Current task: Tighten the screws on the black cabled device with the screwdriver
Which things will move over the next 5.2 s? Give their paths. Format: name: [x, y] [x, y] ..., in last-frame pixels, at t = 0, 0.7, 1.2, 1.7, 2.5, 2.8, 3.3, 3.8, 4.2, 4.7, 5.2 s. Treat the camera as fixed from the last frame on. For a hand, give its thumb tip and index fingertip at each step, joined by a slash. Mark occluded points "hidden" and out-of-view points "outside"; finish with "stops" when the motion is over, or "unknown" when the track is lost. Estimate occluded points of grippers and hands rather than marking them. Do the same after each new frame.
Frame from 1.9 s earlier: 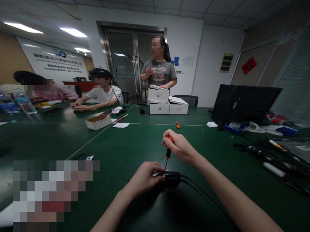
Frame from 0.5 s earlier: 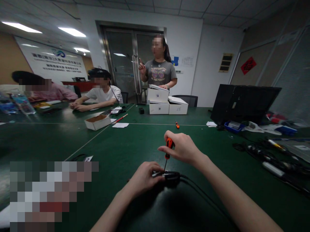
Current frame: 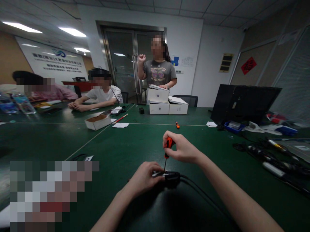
right hand: [163, 150]/[165, 147] [161, 149]/[164, 141] [162, 139]/[164, 141] [163, 148]/[165, 139] [160, 148]/[167, 144] [164, 149]/[163, 141] [161, 142]/[165, 144] [162, 148]/[162, 139] [161, 138]/[165, 140] [159, 144]/[166, 139] [161, 147]/[165, 142]

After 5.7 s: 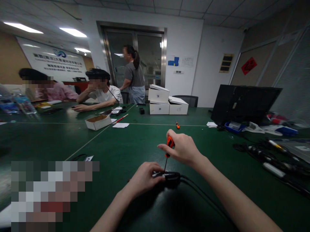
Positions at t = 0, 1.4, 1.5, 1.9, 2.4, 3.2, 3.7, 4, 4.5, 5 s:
orange and black screwdriver: [168, 151] [166, 150] [166, 150] [167, 151] [164, 149] [164, 149] [165, 149] [167, 149] [169, 146] [169, 164]
right hand: [158, 145]/[168, 142] [161, 145]/[165, 137] [161, 145]/[164, 138] [162, 144]/[165, 138] [164, 143]/[159, 137] [164, 143]/[161, 137] [164, 142]/[160, 135] [163, 144]/[165, 136] [168, 140]/[166, 134] [164, 172]/[162, 170]

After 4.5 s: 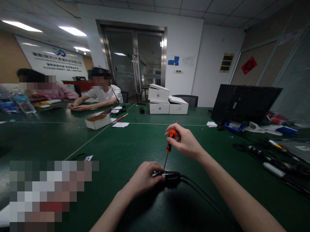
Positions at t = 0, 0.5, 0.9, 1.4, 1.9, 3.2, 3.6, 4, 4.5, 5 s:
orange and black screwdriver: [170, 146] [169, 164] [169, 166] [167, 167] [166, 161] [222, 196] [262, 189] [284, 182] [283, 181] [253, 164]
black and silver cabled device: [170, 177] [168, 178] [168, 178] [168, 178] [165, 180] [203, 192] [243, 180] [265, 174] [265, 173] [266, 170]
left hand: [164, 178]/[167, 177] [162, 177]/[163, 179] [163, 178]/[163, 178] [162, 178]/[162, 180] [160, 187]/[161, 178] [155, 167]/[158, 165] [158, 169]/[162, 166] [159, 169]/[162, 169] [157, 168]/[160, 171] [160, 169]/[162, 171]
right hand: [168, 139]/[166, 134] [164, 171]/[162, 169] [165, 172]/[163, 172] [164, 172]/[162, 173] [162, 168]/[162, 166] [213, 203]/[213, 201] [248, 187]/[248, 189] [264, 176]/[273, 186] [266, 173]/[276, 186] [243, 162]/[243, 161]

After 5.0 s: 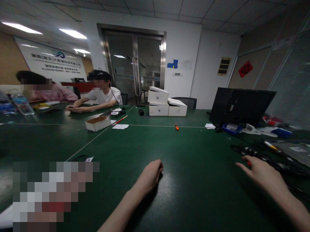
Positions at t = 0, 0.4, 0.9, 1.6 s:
left hand: [160, 170]/[162, 172] [167, 178]/[168, 177] [165, 183]/[171, 180] [167, 179]/[172, 177]
right hand: [239, 162]/[240, 162] [176, 174]/[172, 174] [174, 185]/[168, 185] [172, 180]/[168, 180]

